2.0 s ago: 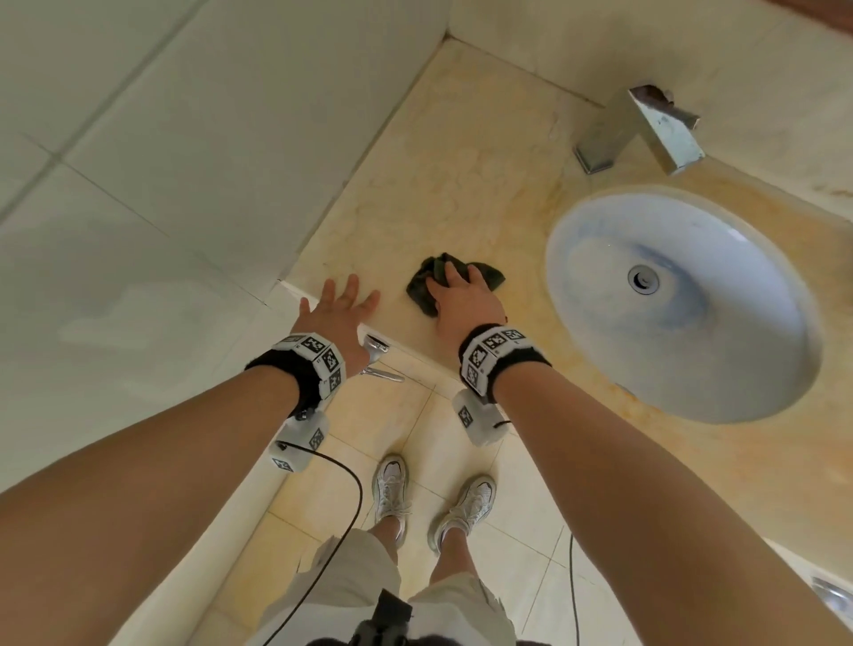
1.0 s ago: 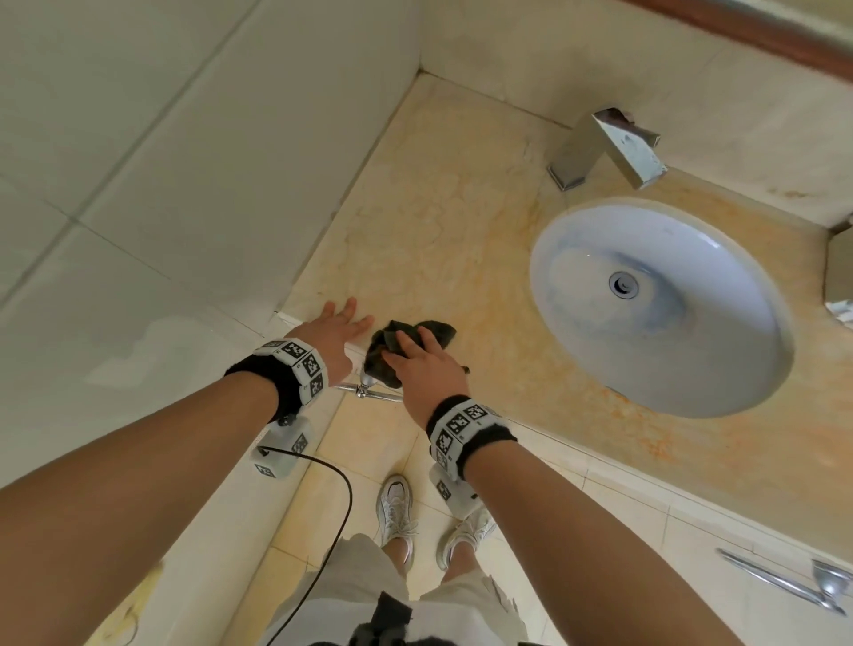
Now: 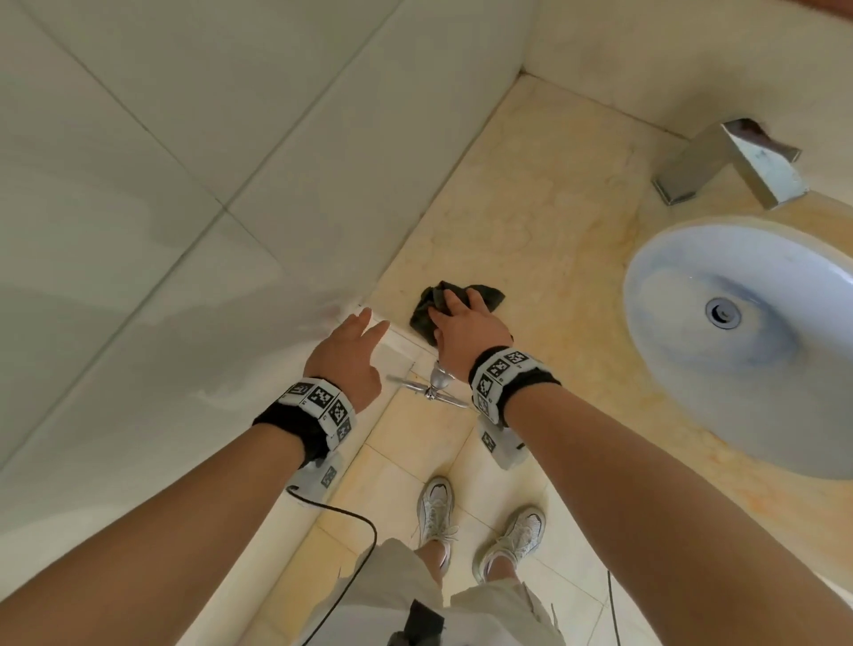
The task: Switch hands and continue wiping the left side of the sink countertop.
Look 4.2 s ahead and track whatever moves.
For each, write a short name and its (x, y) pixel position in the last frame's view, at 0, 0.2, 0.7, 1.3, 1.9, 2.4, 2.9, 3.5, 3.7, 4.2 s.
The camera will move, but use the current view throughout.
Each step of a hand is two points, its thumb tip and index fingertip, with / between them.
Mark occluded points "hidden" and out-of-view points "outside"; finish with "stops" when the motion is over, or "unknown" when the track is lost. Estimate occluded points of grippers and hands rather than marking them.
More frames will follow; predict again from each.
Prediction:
dark green cloth: (453, 308) (481, 328) (616, 415) (627, 406) (650, 405) (758, 494) (664, 414) (775, 491) (712, 448) (742, 477)
left hand: (367, 363)/(382, 315) (394, 348)/(413, 305) (449, 351)/(436, 306) (536, 389)/(525, 329) (569, 413)/(548, 342) (573, 413)/(552, 341) (571, 413)/(551, 341) (573, 414)/(554, 341) (575, 415)/(556, 341) (582, 416)/(567, 346)
right hand: (441, 336)/(431, 308) (462, 351)/(458, 327) (597, 440)/(587, 412) (612, 429)/(598, 398) (644, 433)/(622, 403) (746, 520)/(723, 484) (654, 441)/(634, 407) (758, 518)/(741, 477) (702, 479)/(684, 433) (732, 509)/(706, 462)

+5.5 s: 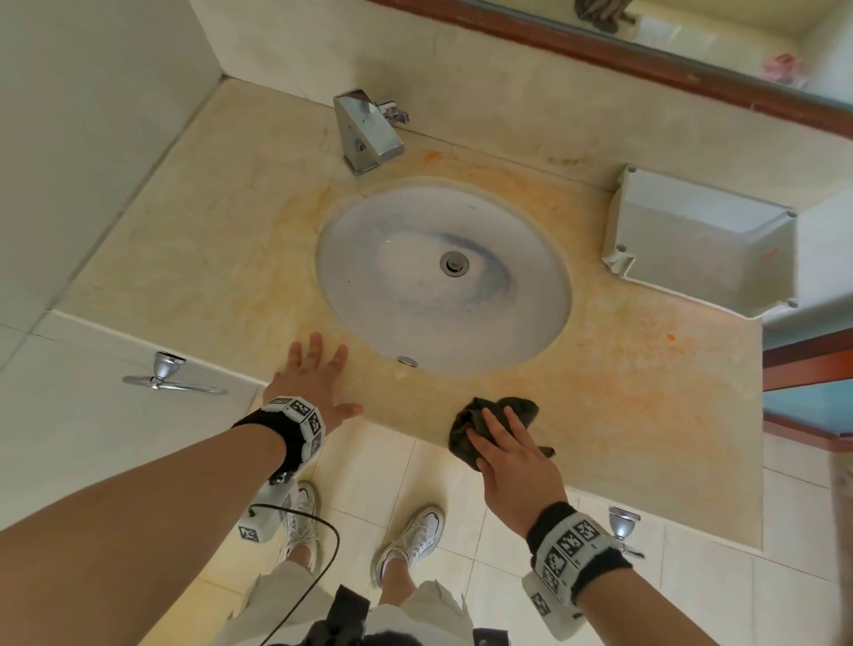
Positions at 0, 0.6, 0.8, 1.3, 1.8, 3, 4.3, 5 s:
dark green cloth: (492, 428) (451, 395) (491, 438) (432, 384) (532, 347) (517, 370) (522, 425) (529, 429)
right hand: (482, 460)/(468, 432) (440, 425)/(429, 390) (480, 469)/(465, 433) (429, 418)/(409, 388) (518, 368)/(510, 351) (507, 404)/(500, 360) (512, 461)/(503, 417) (513, 453)/(513, 415)

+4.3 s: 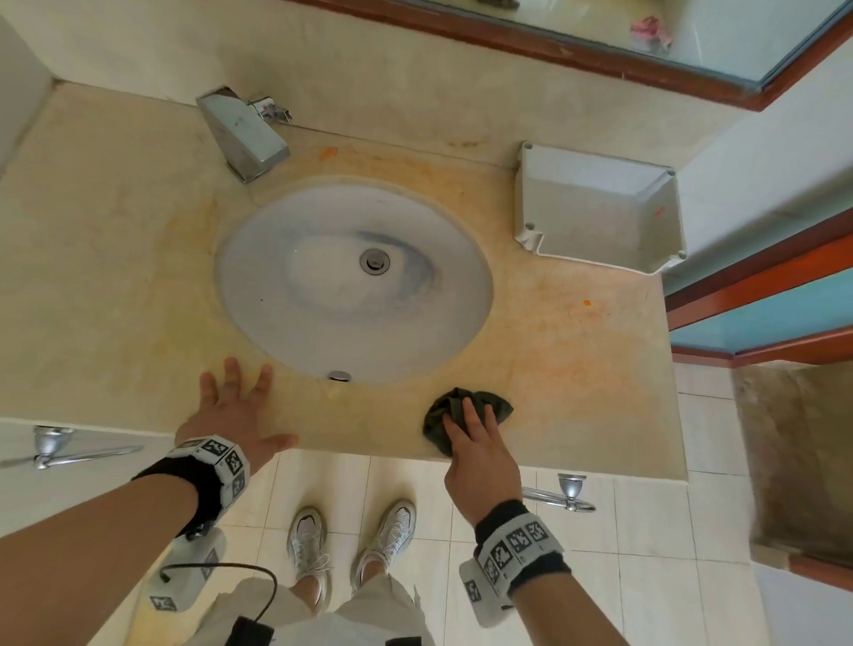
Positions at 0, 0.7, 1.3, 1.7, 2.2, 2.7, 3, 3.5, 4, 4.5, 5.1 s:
dark green cloth: (464, 417) (471, 419) (475, 345) (511, 427) (503, 413) (451, 418) (538, 447) (448, 429) (614, 441) (510, 425) (660, 440)
left hand: (296, 436)/(265, 366) (297, 435)/(270, 362) (300, 438)/(269, 362) (425, 444)/(381, 397) (443, 438)/(380, 395) (384, 444)/(382, 404) (394, 442)/(383, 405) (396, 442)/(391, 399) (398, 442)/(391, 399) (409, 439)/(392, 395) (512, 442)/(453, 388)
right hand: (460, 455)/(445, 413) (460, 447)/(455, 409) (467, 373)/(454, 340) (521, 461)/(489, 427) (515, 448)/(482, 419) (459, 452)/(428, 426) (548, 481)/(515, 452) (465, 463)/(426, 439) (622, 468)/(591, 439) (525, 460)/(487, 434) (666, 478)/(632, 442)

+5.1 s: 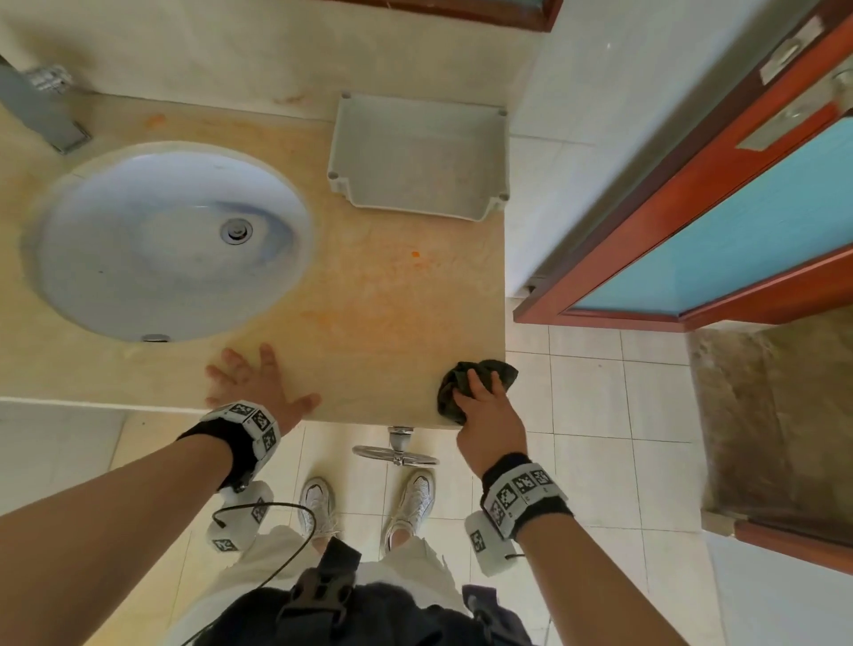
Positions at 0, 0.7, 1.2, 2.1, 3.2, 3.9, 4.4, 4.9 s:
dark green cloth: (475, 388) (490, 385) (491, 331) (471, 311) (473, 282) (412, 368) (380, 344) (372, 360)
left hand: (319, 395)/(260, 344) (319, 395)/(262, 339) (319, 395)/(263, 337) (320, 396)/(264, 335) (322, 397)/(266, 330) (320, 397)/(264, 329) (318, 399)/(261, 329) (290, 400)/(229, 339)
right hand: (473, 425)/(450, 391) (489, 418)/(467, 387) (490, 362)/(476, 329) (470, 340)/(452, 307) (472, 310)/(456, 286) (421, 414)/(396, 390) (390, 372)/(367, 360) (385, 392)/(360, 377)

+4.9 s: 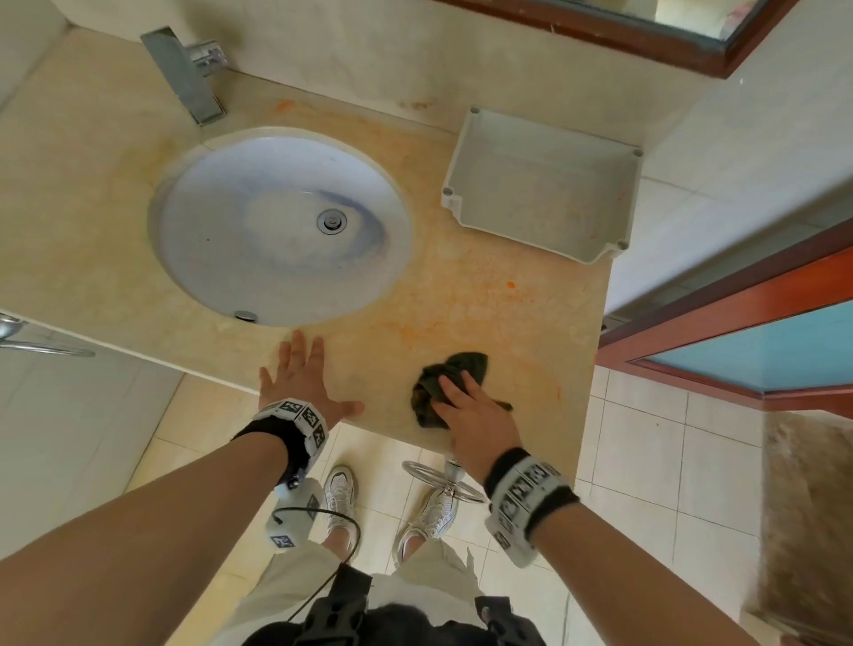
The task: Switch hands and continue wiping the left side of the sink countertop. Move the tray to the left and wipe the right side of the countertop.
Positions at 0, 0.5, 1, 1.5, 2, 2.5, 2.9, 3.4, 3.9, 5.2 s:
dark green cloth: (449, 388) (419, 334) (458, 351) (395, 320) (554, 376) (397, 330) (544, 367) (409, 332) (525, 354) (522, 351)
left hand: (361, 408)/(314, 334) (363, 406)/(312, 332) (370, 406)/(317, 328) (370, 404)/(315, 326) (371, 406)/(317, 324) (370, 406)/(319, 322) (369, 406)/(321, 320) (370, 406)/(322, 319) (369, 406)/(322, 318) (447, 190)/(440, 200)
right hand: (457, 424)/(433, 402) (429, 364)/(404, 345) (460, 383)/(445, 359) (405, 350)/(384, 330) (550, 404)/(538, 380) (399, 361)/(384, 342) (545, 396)/(523, 374) (415, 362)/(393, 350) (528, 387)/(501, 363) (612, 243)/(603, 266)

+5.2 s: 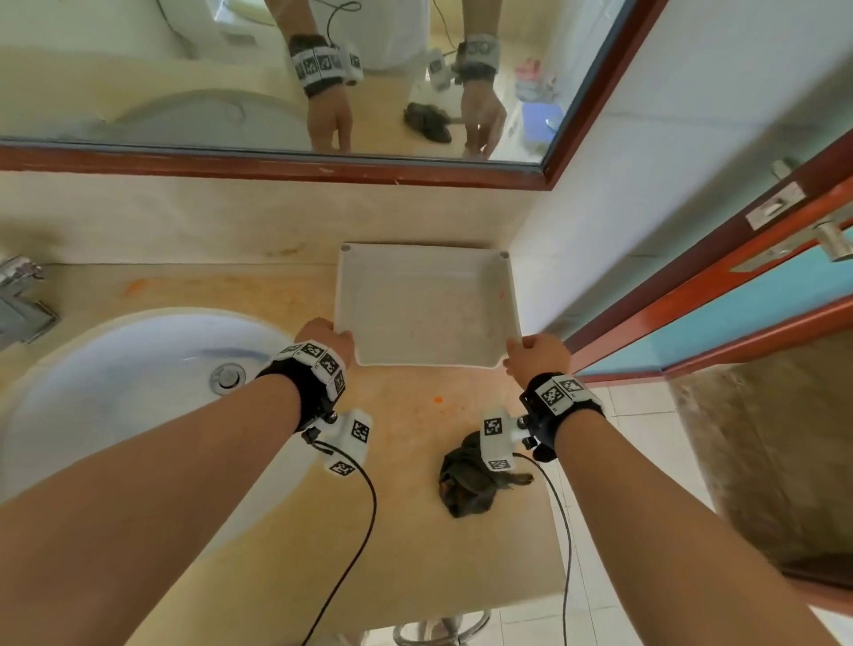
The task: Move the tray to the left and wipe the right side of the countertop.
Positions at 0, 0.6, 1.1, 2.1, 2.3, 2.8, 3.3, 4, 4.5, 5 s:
dark green cloth: (475, 476) (475, 476) (475, 476) (475, 476) (475, 476) (475, 476) (475, 476) (475, 476) (467, 492) (471, 470)
white plastic tray: (425, 306) (402, 309) (173, 299) outside outside outside outside outside stops
left hand: (345, 333)/(340, 343) (287, 358)/(285, 366) outside outside outside outside outside outside (353, 528)/(336, 496) (395, 562)/(336, 496)
right hand: (512, 338)/(512, 359) (504, 344)/(509, 365) (304, 317)/(324, 340) outside outside outside outside (149, 474)/(163, 439) (473, 487)/(468, 466) (469, 497)/(454, 461)

